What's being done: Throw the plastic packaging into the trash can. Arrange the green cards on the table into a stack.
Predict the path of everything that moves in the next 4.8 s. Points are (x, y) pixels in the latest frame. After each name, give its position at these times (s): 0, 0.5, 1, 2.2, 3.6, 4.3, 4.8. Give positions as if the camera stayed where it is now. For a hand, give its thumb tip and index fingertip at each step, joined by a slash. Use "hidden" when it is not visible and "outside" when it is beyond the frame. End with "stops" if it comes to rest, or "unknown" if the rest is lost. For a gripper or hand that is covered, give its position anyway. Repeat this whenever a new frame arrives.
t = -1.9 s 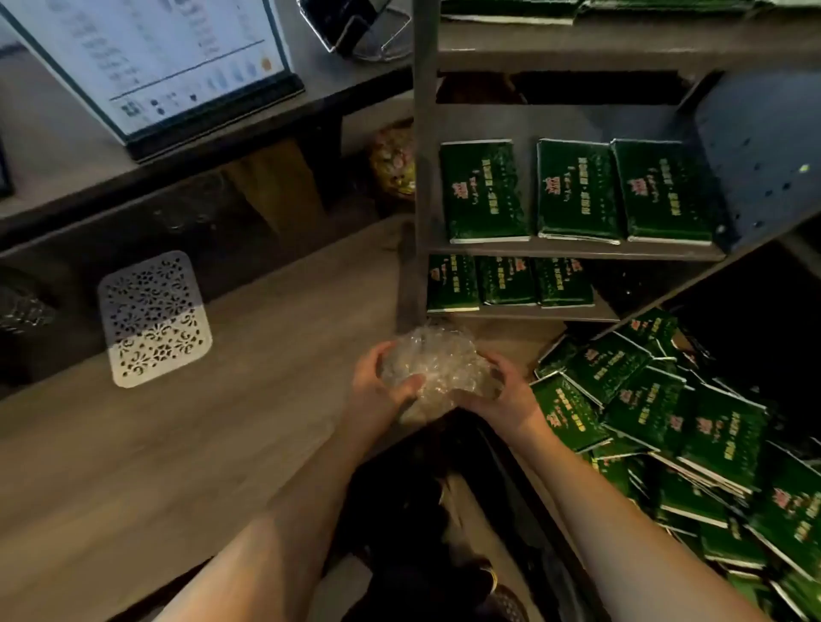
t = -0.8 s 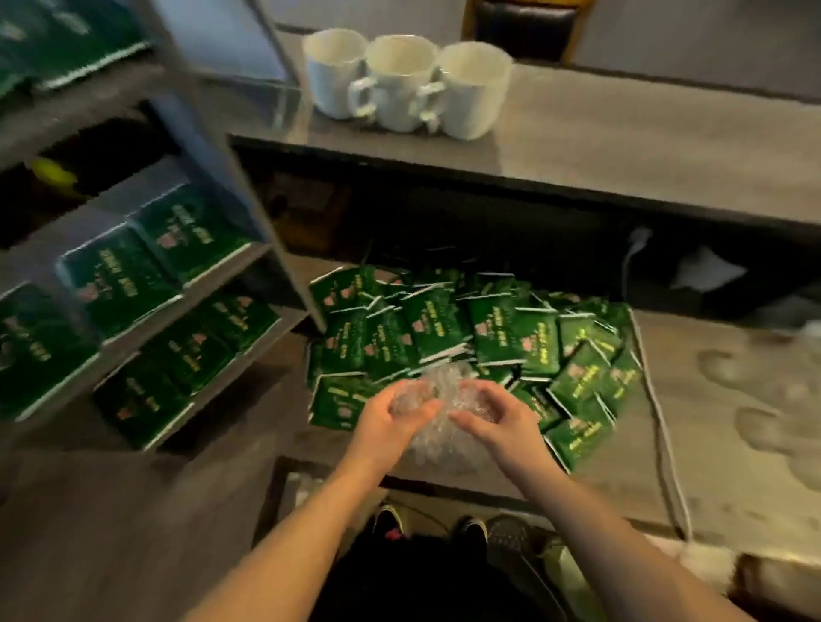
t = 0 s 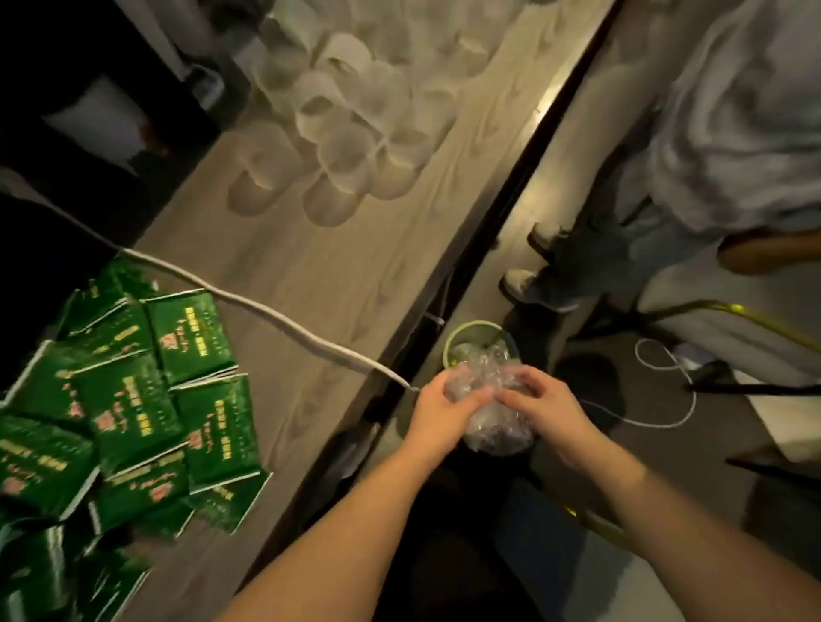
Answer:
crumpled clear plastic packaging: (491, 404) (490, 362) (480, 355) hidden hidden hidden hidden
green card: hidden hidden hidden hidden (24, 616) outside outside
green card: hidden hidden hidden hidden (59, 569) outside outside
left hand: (495, 392)/(480, 373) (491, 366)/(481, 361) (480, 362)/(461, 348) (242, 470)/(205, 419) (39, 619)/(6, 621) outside outside
right hand: (496, 394)/(498, 375) (497, 358)/(506, 355) (486, 360)/(499, 352) (263, 468)/(259, 403) (83, 566)/(48, 566) (61, 612)/outside (98, 595)/(67, 608)

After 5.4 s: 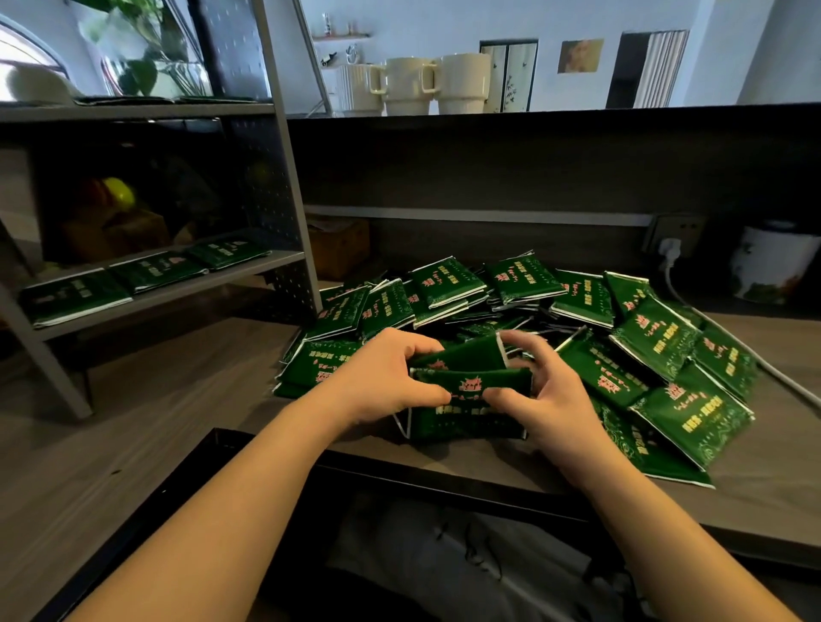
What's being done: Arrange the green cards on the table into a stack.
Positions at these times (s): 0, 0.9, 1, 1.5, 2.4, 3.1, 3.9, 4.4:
stack of green cards: (464, 391) (385, 360) (372, 342) (375, 343) (399, 381) (431, 378) (423, 377) (433, 381)
green card: (468, 404) (385, 360) (372, 342) (375, 343) hidden hidden hidden hidden
green card: (446, 281) (446, 281) (446, 281) (441, 284) (408, 392) (432, 389) (424, 385) hidden
green card: (523, 277) (523, 277) (523, 277) (523, 277) (523, 277) (515, 280) (530, 315) (444, 392)
left hand: (449, 392)/(457, 362) (368, 357)/(370, 337) (346, 335)/(347, 319) (348, 334)/(350, 323) (386, 363)/(380, 348) (417, 361)/(408, 336) (411, 359)/(399, 329) (414, 362)/(397, 332)
right hand: (484, 392)/(485, 358) (465, 327)/(465, 327) (456, 303)/(461, 295) (442, 313)/(450, 280) (429, 390)/(437, 371) (505, 309)/(529, 278) (565, 319)/(563, 318) (476, 387)/(490, 379)

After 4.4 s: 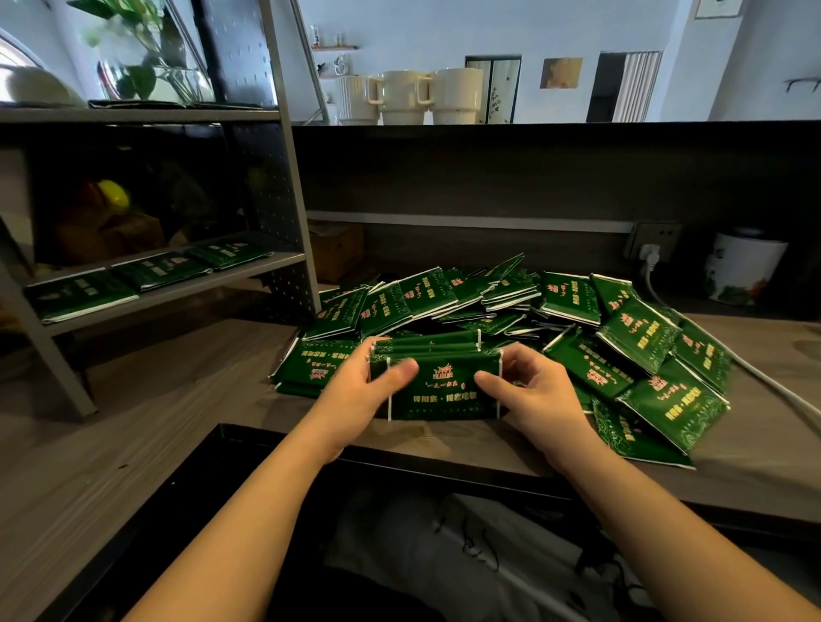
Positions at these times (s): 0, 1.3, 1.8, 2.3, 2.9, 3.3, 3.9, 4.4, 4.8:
stack of green cards: (434, 375) (452, 392) (453, 391) (445, 390) (477, 393) (541, 399) (532, 396) (536, 392) (540, 402)
green card: (316, 362) (347, 362) (335, 342) (433, 402) (480, 404) (553, 411) (544, 407) hidden hidden
green card: (673, 404) (673, 404) (673, 404) (673, 404) (673, 404) (660, 408) (662, 413) (562, 402) (538, 416)
left hand: (417, 355)/(398, 329) (330, 388)/(332, 359) (301, 337)/(317, 336) (406, 378)/(379, 391) (471, 414)/(453, 366) (532, 401)/(516, 356) (518, 399)/(503, 360) (507, 372)/(488, 351) (540, 409)/(515, 356)
right hand: (474, 380)/(487, 373) (460, 402)/(464, 369) (461, 396)/(468, 361) (456, 387)/(465, 357) (488, 371)/(499, 346) (658, 385)/(686, 379) (669, 398)/(691, 385) (596, 400)/(610, 402) (560, 417)/(584, 369)

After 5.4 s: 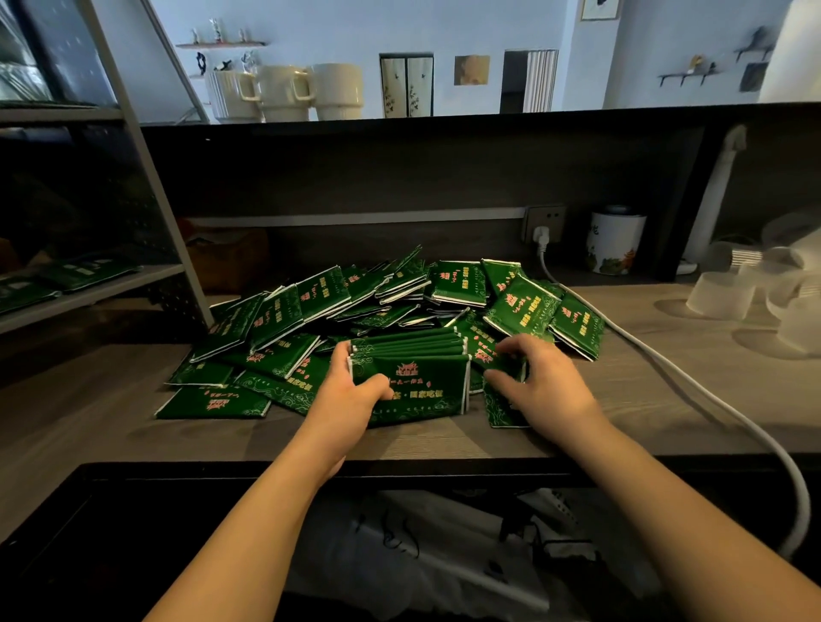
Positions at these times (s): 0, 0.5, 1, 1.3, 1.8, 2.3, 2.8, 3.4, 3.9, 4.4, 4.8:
stack of green cards: (410, 378) (412, 375) (413, 378) (411, 382) (424, 381) (417, 383) (424, 377) (422, 379) (414, 374) (428, 381) (412, 377)
green card: (481, 344) (492, 342) (519, 346) (490, 347) (428, 392) (418, 392) (424, 387) (422, 388) hidden hidden hidden
green card: (503, 405) (503, 405) (503, 405) (503, 405) (503, 405) (503, 405) (527, 391) (531, 355) (469, 394) (428, 397) (413, 390)
left hand: (387, 387)/(348, 335) (388, 385)/(353, 335) (382, 376)/(358, 335) (384, 378)/(358, 339) (425, 394)/(374, 336) (403, 398)/(356, 336) (407, 385)/(365, 334) (405, 386)/(362, 336) (387, 374)/(363, 338) (423, 391)/(364, 332) (402, 391)/(359, 337)
right hand: (485, 375)/(499, 346) (514, 361)/(518, 338) (554, 333)/(552, 330) (516, 344)/(512, 332) (445, 388)/(466, 353) (422, 399)/(447, 330) (502, 401)/(566, 388) (555, 372)/(550, 350) (493, 375)/(493, 370) (440, 405)/(465, 333) (470, 344)/(482, 331)

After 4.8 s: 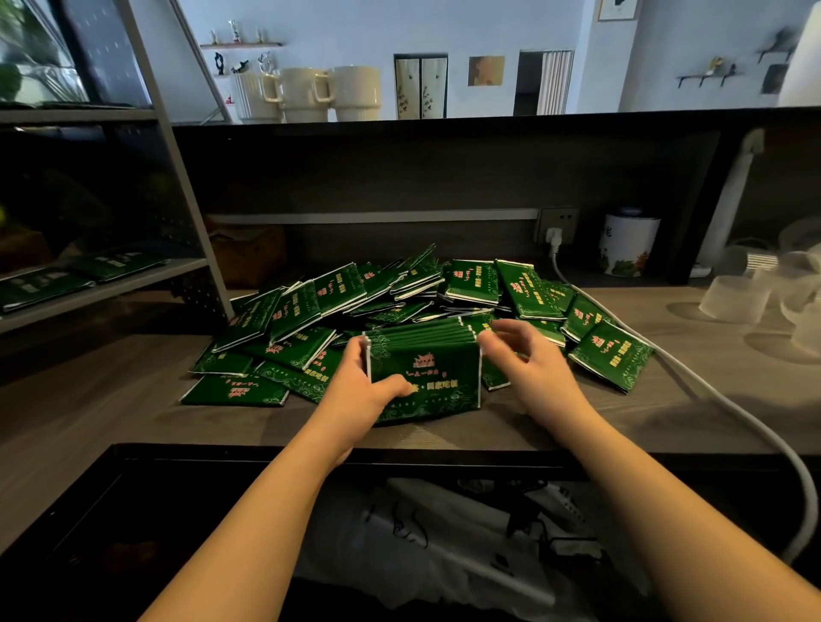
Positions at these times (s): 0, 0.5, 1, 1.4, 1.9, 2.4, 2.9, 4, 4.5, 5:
stack of green cards: (425, 371) (427, 371) (425, 370) (425, 370) (418, 371) (438, 369) (458, 372) (503, 362) (493, 360) (496, 358)
green card: (480, 328) (506, 340) (521, 329) (561, 347) (474, 353) (451, 381) (460, 390) (511, 374) (501, 371) hidden
green card: (611, 354) (611, 354) (611, 354) (611, 354) (611, 354) (611, 354) (611, 354) (597, 355) (605, 338) (535, 372)
left hand: (415, 384)/(373, 331) (416, 382)/(365, 329) (415, 378)/(366, 328) (414, 376)/(367, 328) (392, 363)/(372, 329) (440, 390)/(375, 329) (427, 402)/(391, 333) (493, 373)/(439, 318) (484, 366)/(433, 319) (471, 335)/(440, 317)
right hand: (482, 340)/(494, 328) (494, 361)/(527, 339) (531, 345)/(541, 325) (571, 321)/(564, 320) (478, 382)/(486, 357) (478, 389)/(486, 330) (477, 401)/(486, 323) (581, 347)/(614, 354) (622, 330)/(621, 324) (567, 370)/(573, 355)

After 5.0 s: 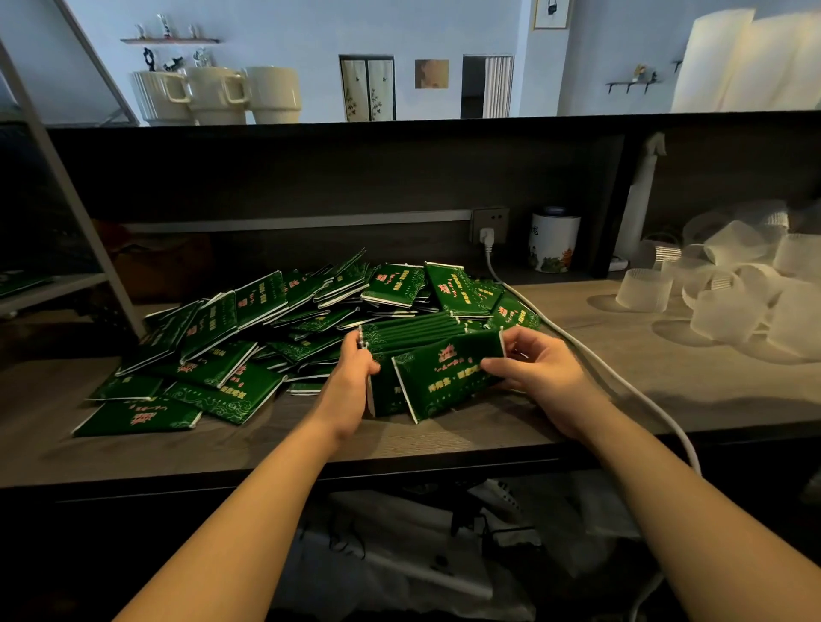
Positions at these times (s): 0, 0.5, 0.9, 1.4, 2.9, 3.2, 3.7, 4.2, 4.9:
green card: (450, 373) (425, 381) (418, 381) (417, 375) hidden hidden hidden hidden hidden
green card: (513, 315) (513, 315) (513, 315) (497, 335) (445, 381) (425, 388) (431, 392) (424, 377) (426, 376)
green card: hidden hidden hidden hidden (505, 329) (505, 329) (505, 329) (500, 324) (545, 315)
left hand: (388, 341)/(362, 323) (412, 394)/(363, 328) (414, 383)/(371, 339) (409, 372)/(356, 325) (434, 371)/(356, 325) (416, 397)/(373, 328) (413, 398)/(383, 340) (420, 377)/(349, 323) (420, 371)/(353, 324)
right hand: (484, 368)/(489, 353) (443, 399)/(454, 324) (440, 365)/(452, 321) (514, 340)/(508, 333) (470, 376)/(476, 358) (441, 394)/(462, 322) (437, 395)/(444, 327) (506, 324)/(532, 326) (570, 311)/(561, 309)

